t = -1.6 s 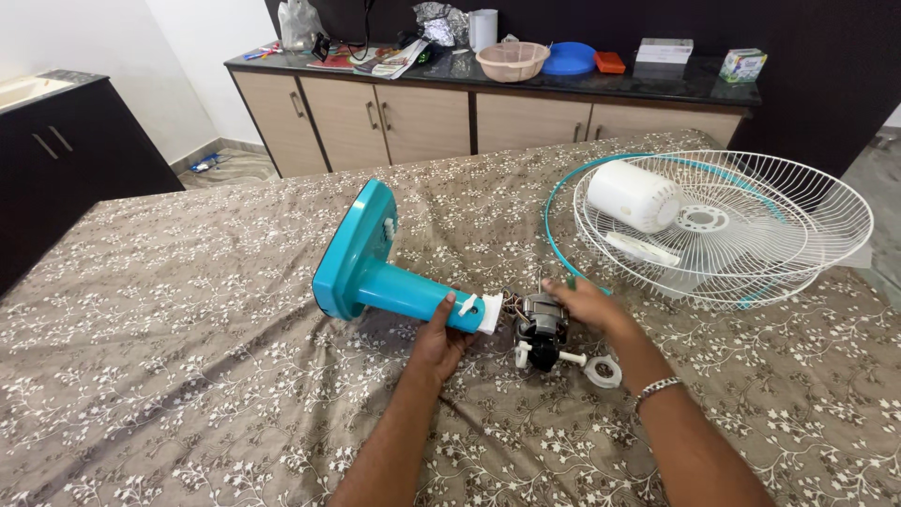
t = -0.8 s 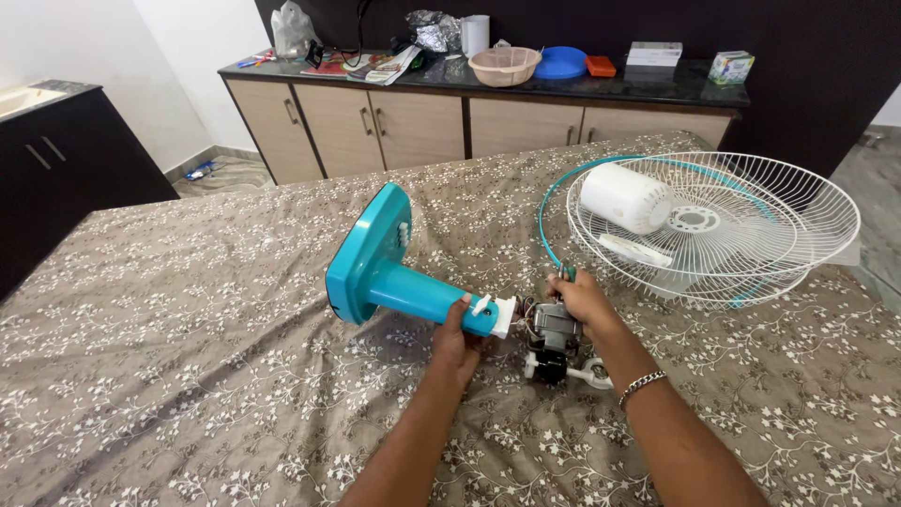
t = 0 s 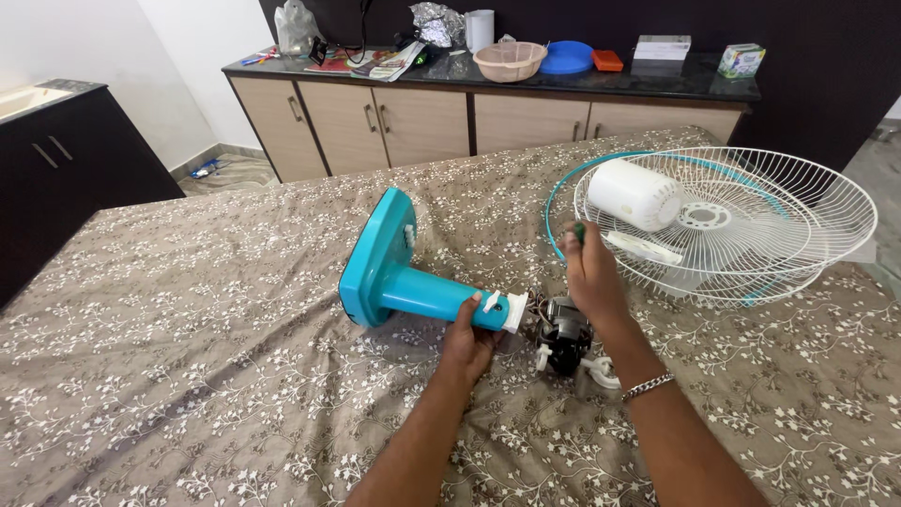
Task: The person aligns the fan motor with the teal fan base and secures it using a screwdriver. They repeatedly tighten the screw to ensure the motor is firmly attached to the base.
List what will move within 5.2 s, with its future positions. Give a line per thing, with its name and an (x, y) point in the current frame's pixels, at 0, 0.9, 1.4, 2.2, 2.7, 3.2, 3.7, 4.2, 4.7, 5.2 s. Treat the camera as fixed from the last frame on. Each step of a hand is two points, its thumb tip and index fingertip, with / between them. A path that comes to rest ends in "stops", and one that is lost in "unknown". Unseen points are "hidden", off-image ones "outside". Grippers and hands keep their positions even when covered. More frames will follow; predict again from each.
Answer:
metal fan motor: (562, 337) (557, 356) stops
green screwdriver: (579, 239) (522, 285) (522, 288) (511, 292) (502, 298) (507, 293) (510, 293) (511, 290) (506, 286) (501, 291)
right hand: (568, 236)/(566, 233) (516, 289)/(522, 282) (512, 293)/(522, 275) (514, 294)/(505, 267) (503, 303)/(495, 281) (501, 304)/(496, 270) (507, 302)/(500, 271) (509, 300)/(501, 266) (504, 297)/(496, 266) (498, 303)/(489, 278)

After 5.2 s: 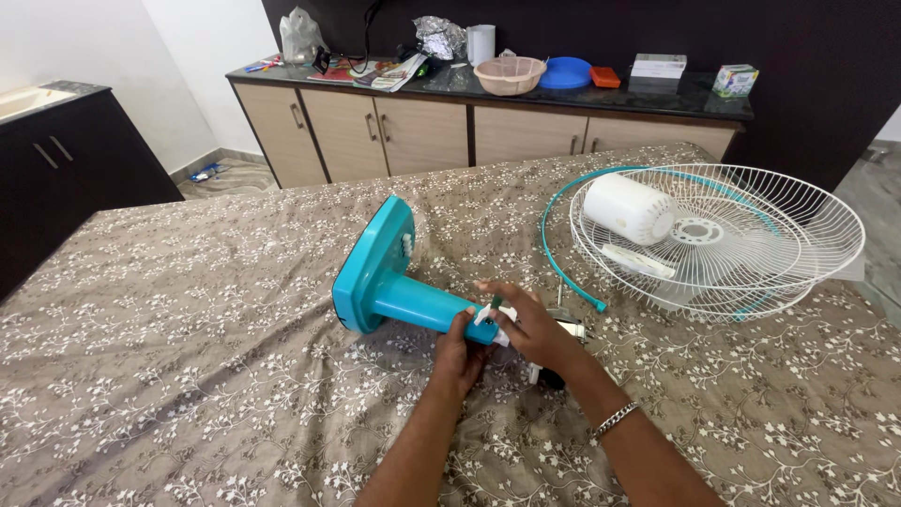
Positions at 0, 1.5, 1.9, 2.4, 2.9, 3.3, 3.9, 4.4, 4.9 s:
green screwdriver: (496, 304) (497, 302) (501, 300) (499, 297) (495, 300) (495, 299) (495, 300) (502, 300) (530, 275)
right hand: (493, 316)/(483, 291) (498, 309)/(486, 282) (497, 311)/(490, 297) (494, 306)/(494, 277) (498, 309)/(490, 282) (492, 307)/(488, 294) (497, 306)/(485, 278) (498, 309)/(494, 295) (525, 273)/(524, 261)

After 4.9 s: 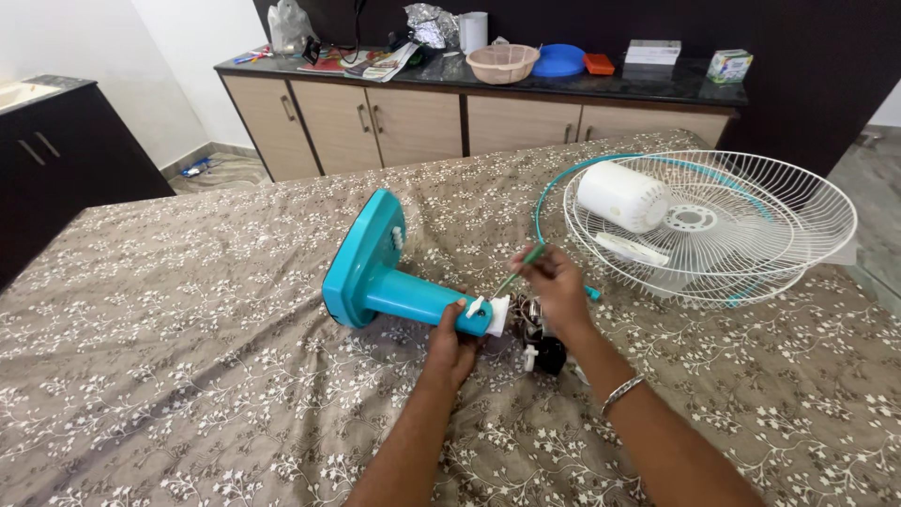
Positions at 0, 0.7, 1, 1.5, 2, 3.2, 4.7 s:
teal fan base: (387, 286) (389, 284) (391, 284) (393, 279) (389, 274) (348, 291) (352, 294)
metal fan motor: (542, 342) (542, 342) (551, 330) (548, 337) (538, 327) (494, 302) (518, 310)
green screwdriver: (524, 265) (619, 312) (621, 318) (625, 327) stops
left hand: (461, 302)/(464, 295) (454, 296)/(458, 285) (453, 299)/(453, 290) (440, 300)/(447, 297) (425, 299)/(448, 290) (427, 300)/(435, 298) (431, 296)/(439, 300)
right hand: (520, 263)/(519, 251) (607, 317)/(618, 304) (565, 286)/(564, 290) (552, 283)/(544, 293) (551, 269)/(542, 259) (513, 299)/(508, 296) (510, 323)/(500, 298)

